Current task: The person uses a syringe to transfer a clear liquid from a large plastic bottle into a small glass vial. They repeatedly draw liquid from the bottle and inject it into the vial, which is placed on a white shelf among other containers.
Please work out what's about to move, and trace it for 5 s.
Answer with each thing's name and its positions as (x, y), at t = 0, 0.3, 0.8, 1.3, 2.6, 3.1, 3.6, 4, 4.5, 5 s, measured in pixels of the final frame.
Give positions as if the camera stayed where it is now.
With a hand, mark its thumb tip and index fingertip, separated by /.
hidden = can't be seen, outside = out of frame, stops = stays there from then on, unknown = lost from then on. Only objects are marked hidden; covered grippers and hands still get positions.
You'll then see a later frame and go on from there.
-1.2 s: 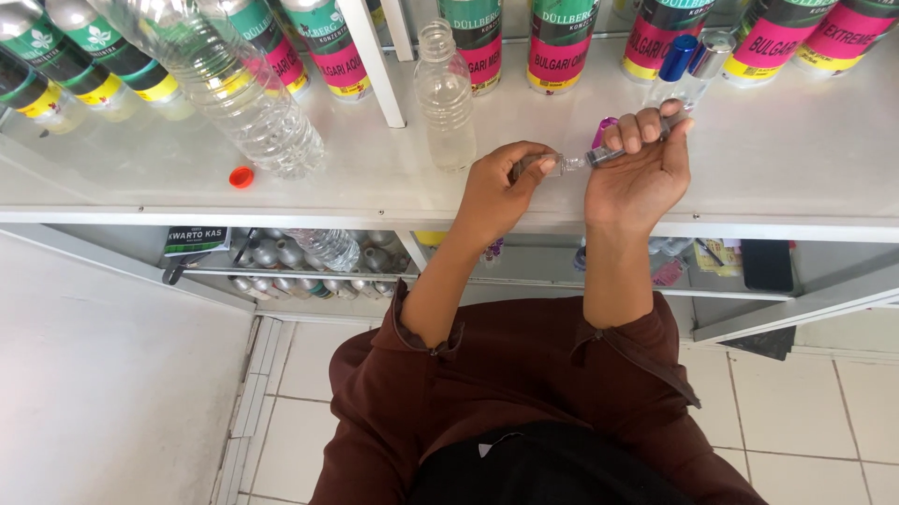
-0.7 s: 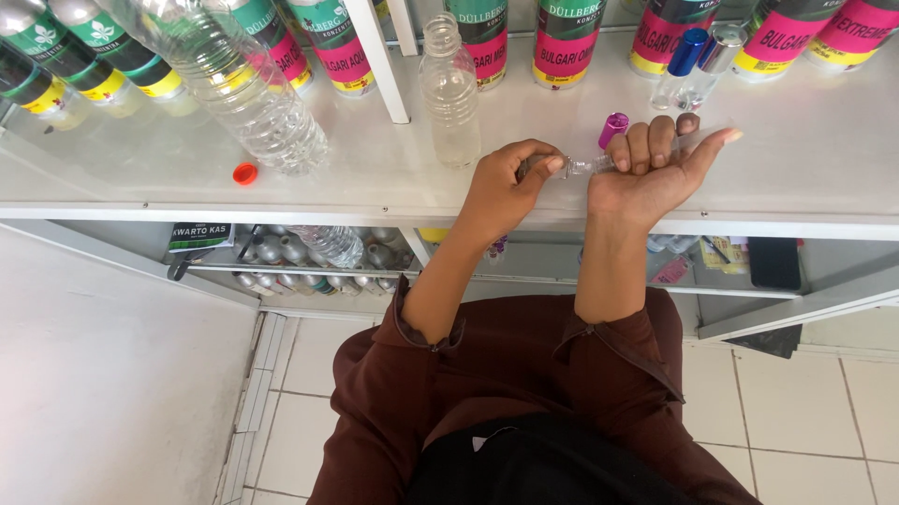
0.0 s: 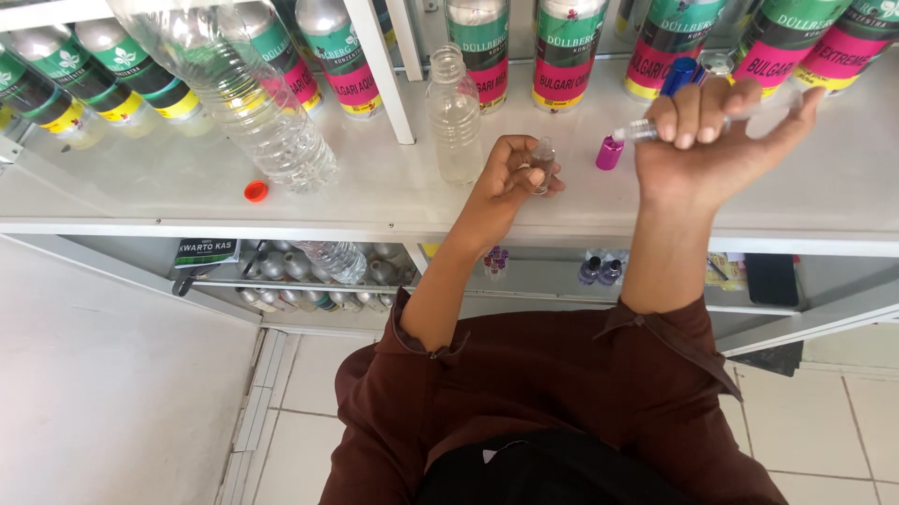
small glass vial: (541, 164) (548, 173) (543, 184) (554, 162) (539, 159) (542, 165) (538, 159) (540, 161) (539, 164) (551, 170)
clear plastic syringe: (674, 128) (689, 154) (674, 169) (667, 173) hidden hidden outside (456, 68) stops
left hand: (542, 172)/(540, 148) (554, 191)/(545, 159) (555, 201)/(536, 172) (561, 187)/(543, 153) (549, 181)/(535, 146) (559, 189)/(532, 153) (537, 169)/(543, 141) (545, 177)/(538, 147) (554, 181)/(536, 153) (565, 186)/(542, 160)
right hand: (829, 101)/(732, 132) (770, 113)/(743, 128) (757, 137)/(720, 154) (755, 140)/(708, 157) unknown

